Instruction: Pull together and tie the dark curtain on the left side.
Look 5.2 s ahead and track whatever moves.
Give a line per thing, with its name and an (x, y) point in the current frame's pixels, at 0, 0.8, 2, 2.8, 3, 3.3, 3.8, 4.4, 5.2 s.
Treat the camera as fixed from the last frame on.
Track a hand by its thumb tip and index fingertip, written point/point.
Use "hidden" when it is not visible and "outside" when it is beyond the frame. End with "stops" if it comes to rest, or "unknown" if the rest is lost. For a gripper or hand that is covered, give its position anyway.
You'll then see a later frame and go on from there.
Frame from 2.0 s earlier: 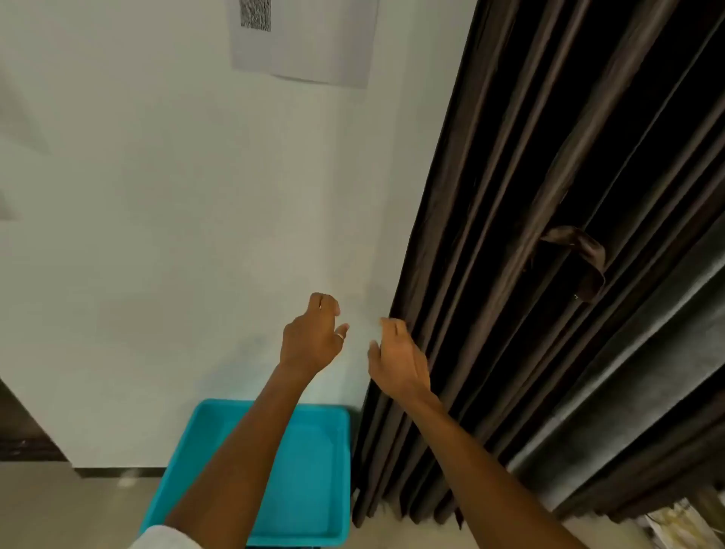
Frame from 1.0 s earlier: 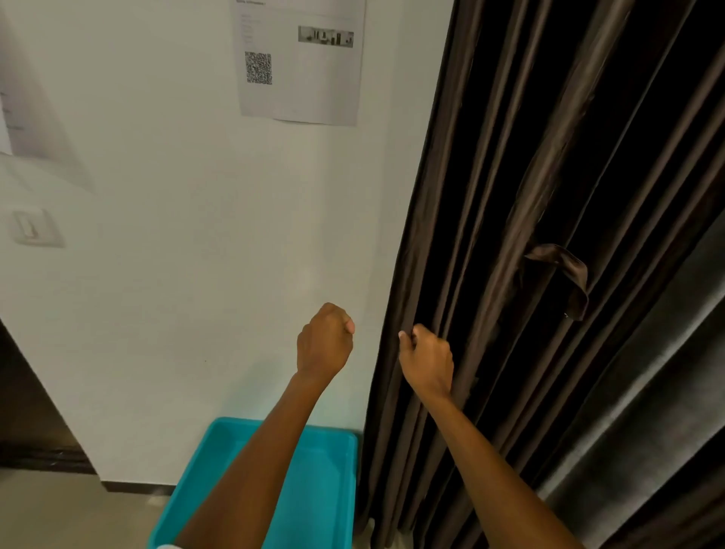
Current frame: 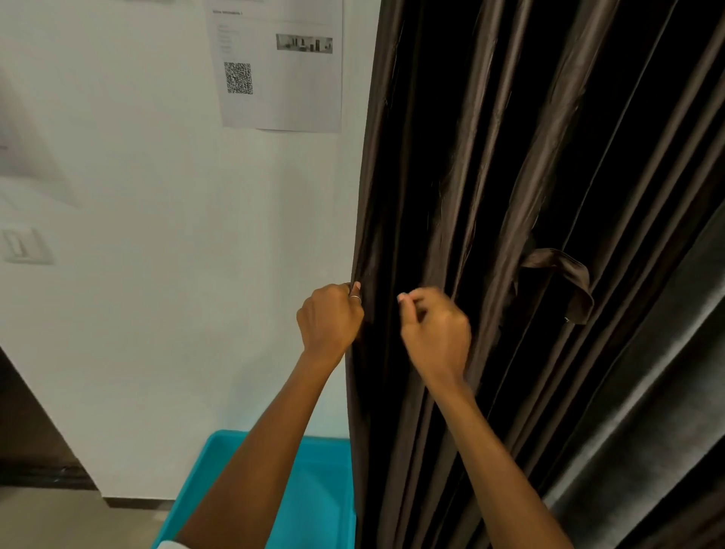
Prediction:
dark brown curtain: (428, 272) (427, 277) (450, 267) (445, 261) (437, 261) (431, 263) (451, 264) (459, 261) (462, 262)
left hand: (356, 282)/(349, 307) (351, 284)/(345, 314) (412, 274)/(388, 314) (381, 277)/(370, 299) (357, 272)/(346, 286) (346, 274)/(338, 283) (399, 291)/(394, 294) (435, 275)/(400, 303) (404, 271)/(398, 300)
right hand: (404, 297)/(412, 297) (432, 298)/(439, 311) (398, 305)/(394, 312) (442, 280)/(453, 279) (483, 282)/(485, 285) (495, 292)/(496, 296) (410, 298)/(409, 309) (417, 298)/(411, 307) (487, 286)/(532, 283)

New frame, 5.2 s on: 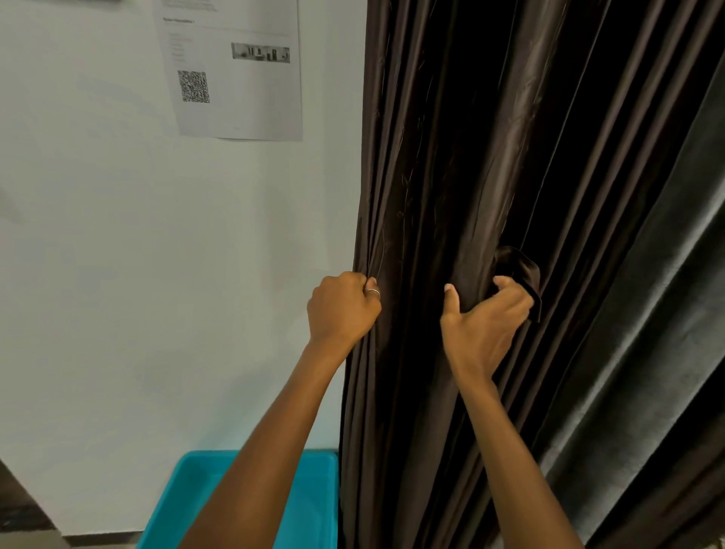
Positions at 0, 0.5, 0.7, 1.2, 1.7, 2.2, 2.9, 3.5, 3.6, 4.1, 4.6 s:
dark brown curtain: (425, 266) (418, 272) (410, 267) (407, 258) (405, 248) (416, 248) (423, 246) (417, 238) (416, 234) (411, 242) (405, 237)
left hand: (369, 277)/(364, 306) (361, 274)/(355, 305) (389, 281)/(380, 314) (416, 281)/(387, 313) (397, 283)/(391, 302) (394, 267)/(362, 236) (412, 264)/(393, 244) (404, 240)/(404, 245) (422, 245)/(412, 248) (409, 256)/(408, 242) (406, 259)/(393, 229)
right hand: (450, 289)/(492, 283) (476, 304)/(474, 312) (428, 312)/(424, 321) (393, 305)/(393, 317) (395, 277)/(412, 261) (431, 277)/(419, 270) (441, 279)/(433, 262) (365, 316)/(426, 262) (361, 320)/(417, 262) (425, 263)/(423, 243) (422, 261)/(403, 248)

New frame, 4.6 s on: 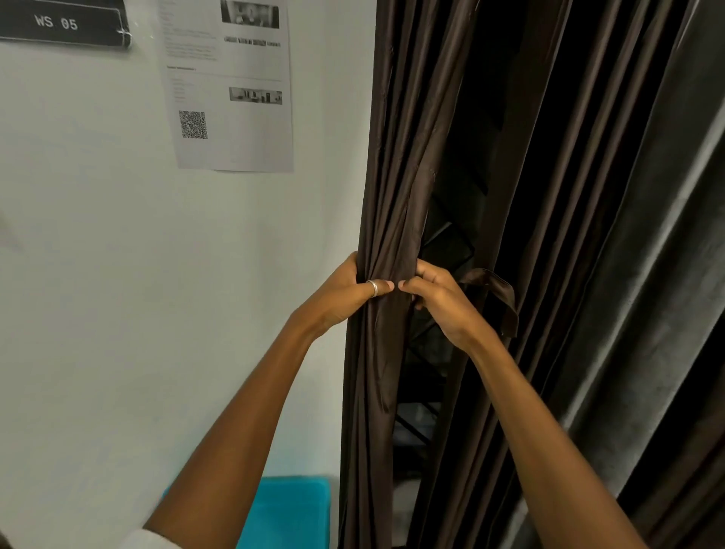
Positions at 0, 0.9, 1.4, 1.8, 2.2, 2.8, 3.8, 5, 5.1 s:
dark brown curtain: (389, 260) (387, 260) (388, 255) (391, 249) (389, 251) (389, 248) (387, 240) (398, 239) (397, 239)
brown fabric curtain tie: hidden (358, 271) (369, 271) (378, 270) (386, 270) (390, 269) (384, 266) (390, 266) (390, 266)
left hand: (390, 281)/(377, 253) (383, 277)/(354, 245) (379, 274)/(379, 268) (394, 261)/(388, 283) (381, 266)/(385, 270) (384, 257)/(381, 265) (379, 258)/(380, 271) (380, 288)/(390, 266) (383, 285)/(386, 272)
right hand: (404, 282)/(386, 271) (405, 273)/(410, 291) (410, 274)/(406, 271) (410, 273)/(400, 264) (381, 287)/(396, 272) (370, 301)/(366, 300) (390, 273)/(388, 269) (397, 258)/(396, 275) (397, 253)/(397, 274)

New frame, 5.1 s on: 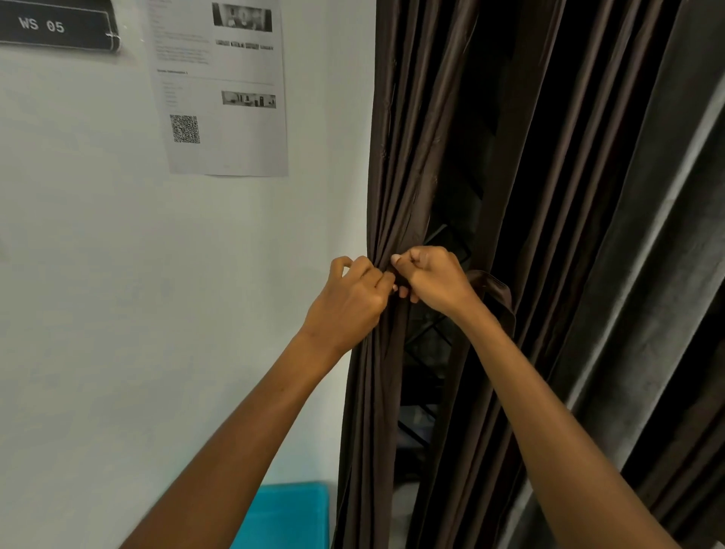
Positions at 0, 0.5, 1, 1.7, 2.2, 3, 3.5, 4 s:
dark brown curtain: (394, 243) (390, 245) (389, 243) (401, 255) (394, 261) (394, 262) (401, 263) (410, 272)
brown fabric curtain tie: (390, 272) (394, 278) (400, 282) (408, 285) (399, 292) (390, 283) (399, 286) (413, 298)
left hand: (381, 289)/(384, 277) (389, 274)/(377, 292) (392, 270)/(380, 291) (397, 286)/(400, 279) (380, 292)/(383, 279) (360, 283)/(363, 281) (385, 289)/(381, 304) (391, 311)/(385, 334)
right hand: (395, 257)/(396, 278) (399, 264)/(396, 275) (379, 297)/(391, 270) (395, 291)/(416, 269) (397, 299)/(412, 278) (409, 298)/(410, 269) (413, 304)/(418, 273) (428, 316)/(429, 285)

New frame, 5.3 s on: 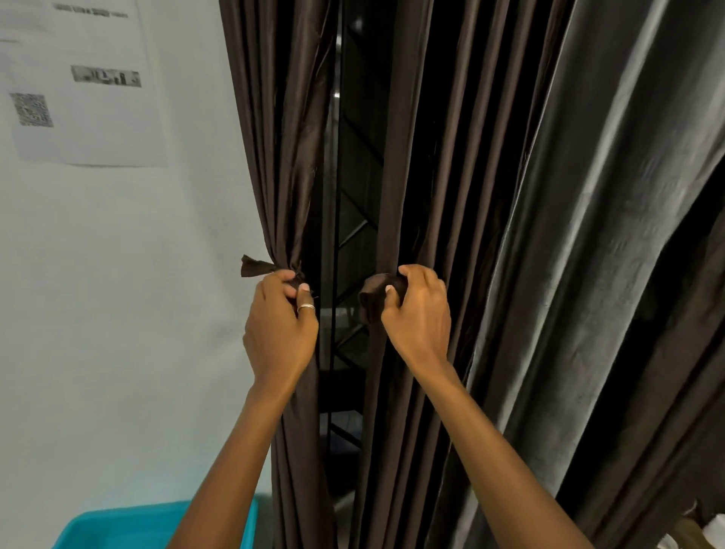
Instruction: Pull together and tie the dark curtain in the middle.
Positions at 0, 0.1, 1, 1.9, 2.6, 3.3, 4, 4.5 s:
dark brown curtain: (436, 255) (436, 255) (429, 275) (405, 276) (433, 278) (439, 284) (428, 282) (423, 287)
left hand: (300, 286)/(292, 277) (310, 292)/(304, 285) (379, 273)/(377, 304) (316, 283)/(314, 278) (376, 294)/(378, 282) (391, 280)/(389, 304) (373, 282)/(366, 313) (360, 282)/(353, 315)
right hand: (391, 286)/(402, 266) (388, 281)/(407, 258) (373, 306)/(368, 301) (459, 291)/(473, 303) (389, 309)/(389, 310) (391, 307)/(389, 317) (440, 289)/(457, 277) (463, 306)/(464, 301)

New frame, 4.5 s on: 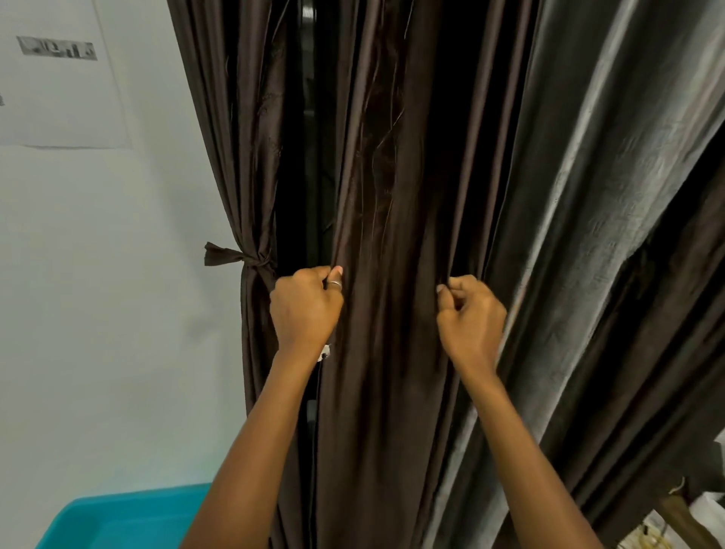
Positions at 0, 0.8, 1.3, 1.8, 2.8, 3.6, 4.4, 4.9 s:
dark brown curtain: (402, 272) (425, 262) (413, 256) (405, 267) (432, 266) (421, 258) stops
left hand: (335, 267)/(327, 301) (393, 261)/(368, 301) (370, 269)/(360, 295) (341, 263)/(331, 295) (380, 283)/(375, 309) (370, 268)/(361, 299) (353, 265)/(342, 298) (391, 274)/(380, 307)
right hand: (444, 290)/(445, 286) (381, 281)/(376, 290) (386, 291)/(400, 266) (466, 276)/(470, 275) (383, 292)/(376, 292) (427, 281)/(431, 272) (474, 270)/(483, 264) (412, 298)/(412, 297)

